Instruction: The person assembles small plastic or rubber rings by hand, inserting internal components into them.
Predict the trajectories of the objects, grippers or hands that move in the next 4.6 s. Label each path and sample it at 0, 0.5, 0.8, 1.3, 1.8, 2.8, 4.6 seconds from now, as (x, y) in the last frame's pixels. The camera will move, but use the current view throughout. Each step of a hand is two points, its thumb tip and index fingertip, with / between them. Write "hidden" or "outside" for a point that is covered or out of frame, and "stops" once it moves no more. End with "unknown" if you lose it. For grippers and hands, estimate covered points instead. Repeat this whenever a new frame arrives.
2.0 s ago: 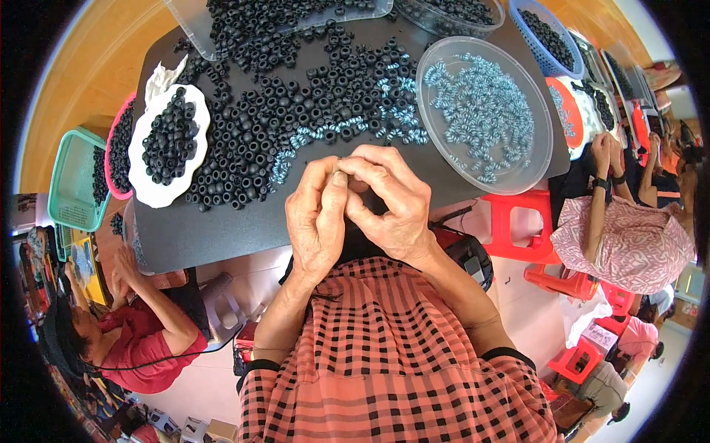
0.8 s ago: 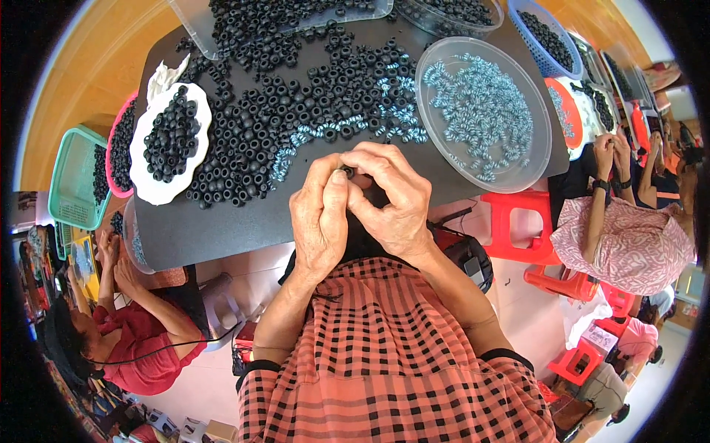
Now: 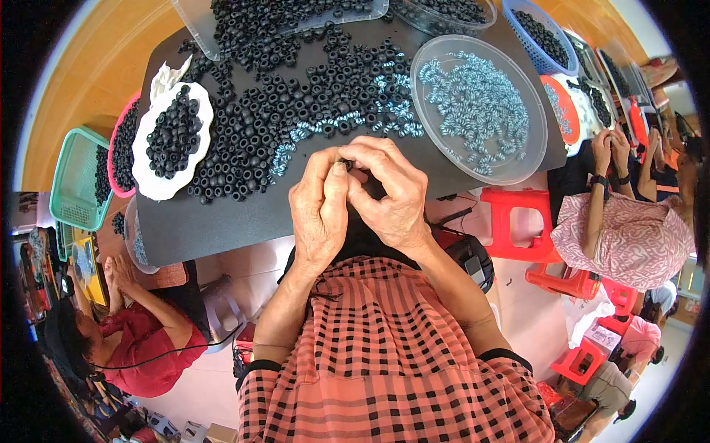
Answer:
right hand: (347, 174)/(347, 149) (347, 173)/(348, 149) (351, 174)/(350, 149) (349, 173)/(350, 147) (348, 168)/(348, 146) (337, 168)/(339, 136) (349, 173)/(350, 150)

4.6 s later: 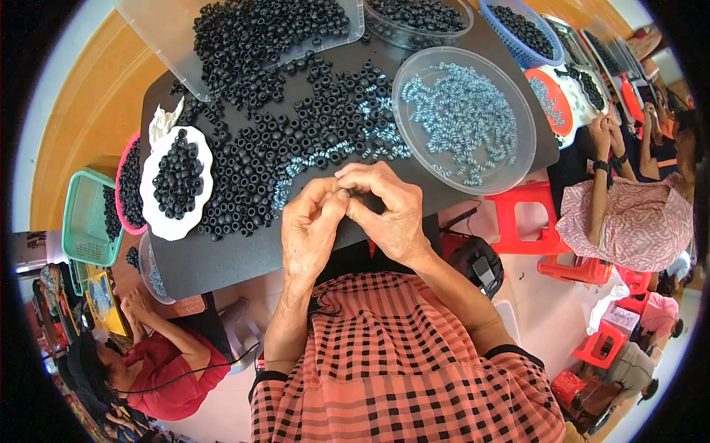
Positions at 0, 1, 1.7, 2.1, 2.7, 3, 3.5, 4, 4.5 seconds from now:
left hand: (341, 194)/(347, 187) (337, 192)/(336, 177) (334, 197)/(334, 178) (338, 192)/(338, 178) (349, 199)/(345, 180) (347, 200)/(341, 180) (347, 197)/(340, 179) (345, 199)/(343, 181) (343, 200)/(340, 185)
right hand: (347, 200)/(344, 179) (345, 195)/(331, 170) (349, 193)/(341, 177) (353, 190)/(347, 177) stops

